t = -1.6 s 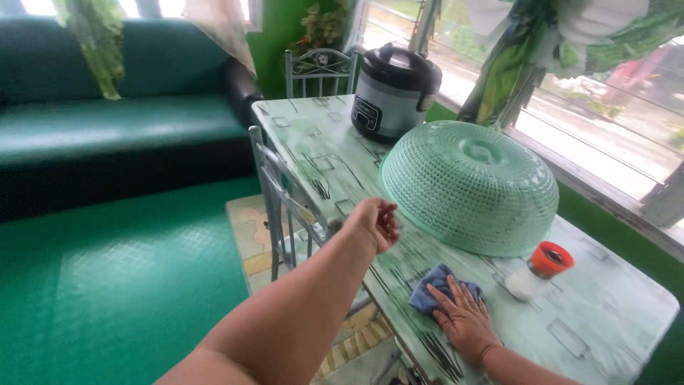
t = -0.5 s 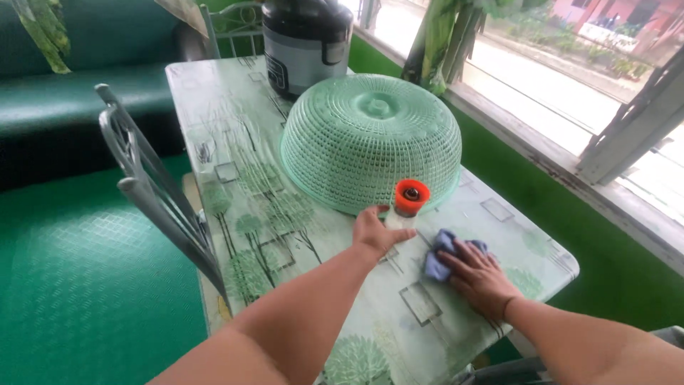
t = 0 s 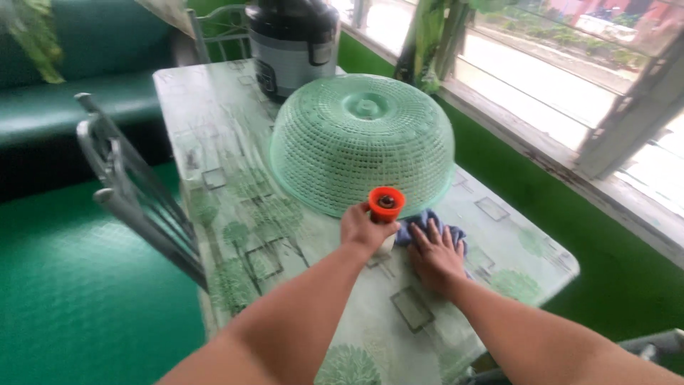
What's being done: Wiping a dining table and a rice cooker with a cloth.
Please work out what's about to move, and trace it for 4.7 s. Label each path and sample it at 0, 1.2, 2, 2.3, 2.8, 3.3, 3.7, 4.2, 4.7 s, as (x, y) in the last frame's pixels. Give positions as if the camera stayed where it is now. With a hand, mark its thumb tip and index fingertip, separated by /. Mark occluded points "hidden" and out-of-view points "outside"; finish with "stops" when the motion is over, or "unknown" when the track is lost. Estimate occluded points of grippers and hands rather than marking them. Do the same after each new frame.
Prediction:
blue cloth: (430, 230) outside hidden hidden hidden hidden hidden hidden hidden
salt grinder with orange top: (385, 217) outside hidden hidden hidden hidden hidden hidden hidden
left hand: (399, 224)/(380, 211) outside unknown
right hand: (410, 249)/(413, 223) (39, 374)/(14, 364) unknown

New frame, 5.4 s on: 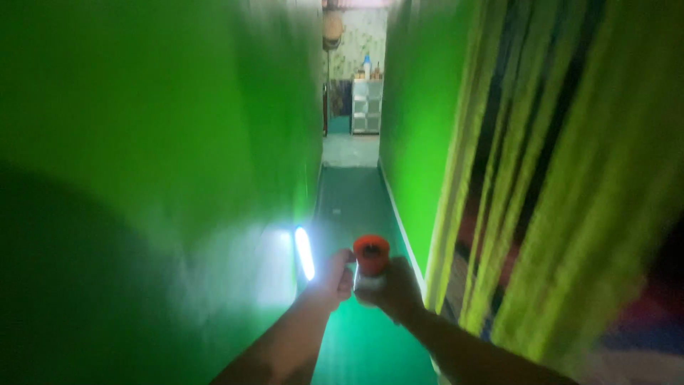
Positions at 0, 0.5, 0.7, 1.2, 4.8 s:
salt grinder with orange top: (370, 266) (364, 207) (363, 190) (350, 173) (362, 116)
left hand: (351, 258)/(352, 263) (344, 209)/(346, 213) (346, 195)/(346, 198) (336, 187)/(337, 190) unknown
right hand: (360, 292)/(365, 283) (356, 221)/(362, 212) (357, 203)/(362, 193) (346, 183)/(350, 173) (357, 119)/(361, 117)

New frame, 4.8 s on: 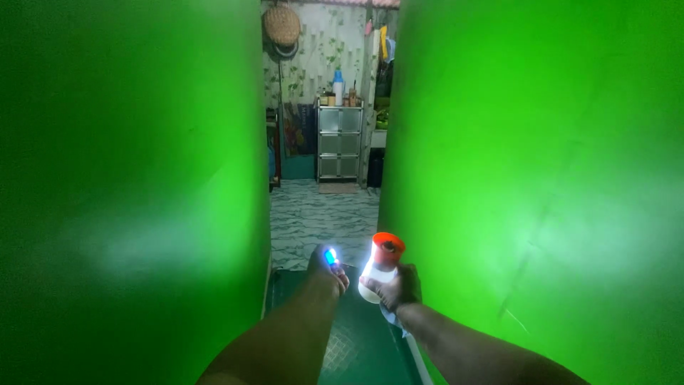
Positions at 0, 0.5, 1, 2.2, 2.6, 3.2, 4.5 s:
blue cloth: (392, 319) (371, 219) (363, 190) (350, 138) (348, 127) hidden hidden
salt grinder with orange top: (382, 265) (364, 189) (360, 169) (348, 125) (347, 115) (348, 104) (338, 104)
right hand: (364, 280)/(377, 268) (350, 203)/(358, 194) (351, 173)/(358, 169) (344, 129)/(349, 128) (343, 118)/(347, 119) (343, 107)/(347, 108) (334, 107)/(337, 106)

